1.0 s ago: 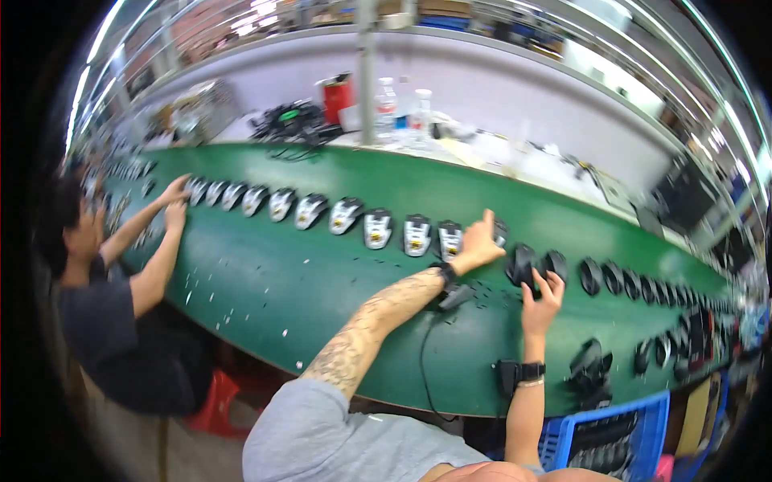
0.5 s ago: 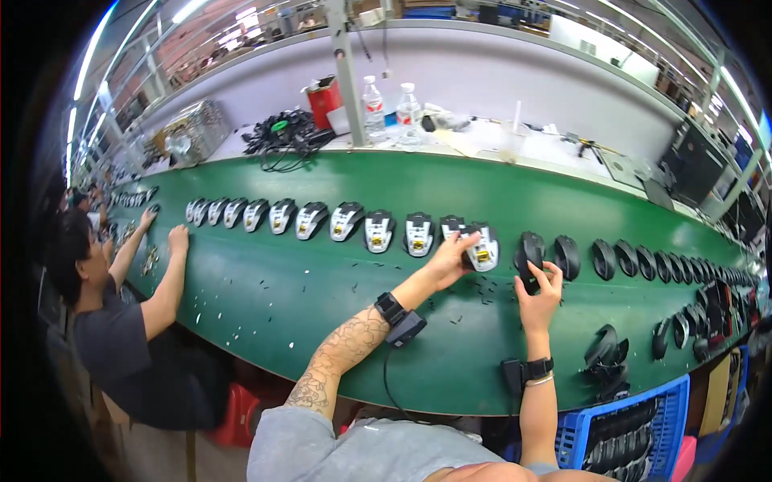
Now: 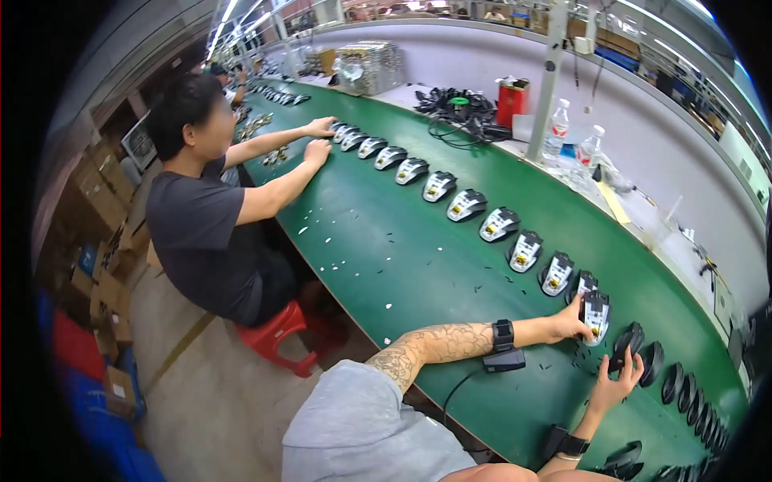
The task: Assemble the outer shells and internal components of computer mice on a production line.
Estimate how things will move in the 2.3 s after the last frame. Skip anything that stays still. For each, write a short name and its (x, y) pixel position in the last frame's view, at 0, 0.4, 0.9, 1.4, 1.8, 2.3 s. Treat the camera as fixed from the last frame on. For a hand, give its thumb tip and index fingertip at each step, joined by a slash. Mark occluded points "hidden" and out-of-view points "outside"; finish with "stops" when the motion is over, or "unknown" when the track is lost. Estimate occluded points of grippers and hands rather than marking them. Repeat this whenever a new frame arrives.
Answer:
white and black mouse base with exposed internals: (595, 317) (593, 328) (587, 328) (580, 326) hidden hidden
black mouse top shell: (627, 346) (623, 345) (597, 330) (592, 327) (584, 332) (583, 337)
left hand: (590, 338)/(592, 294) (586, 345)/(588, 299) (585, 357)/(591, 304) (582, 351)/(586, 301) (582, 319)/(584, 310) (584, 323)/(587, 321)
right hand: (608, 359)/(629, 346) (598, 356)/(626, 341) (588, 352)/(611, 339) (580, 348)/(606, 335) (577, 348)/(604, 335) (571, 350)/(602, 332)

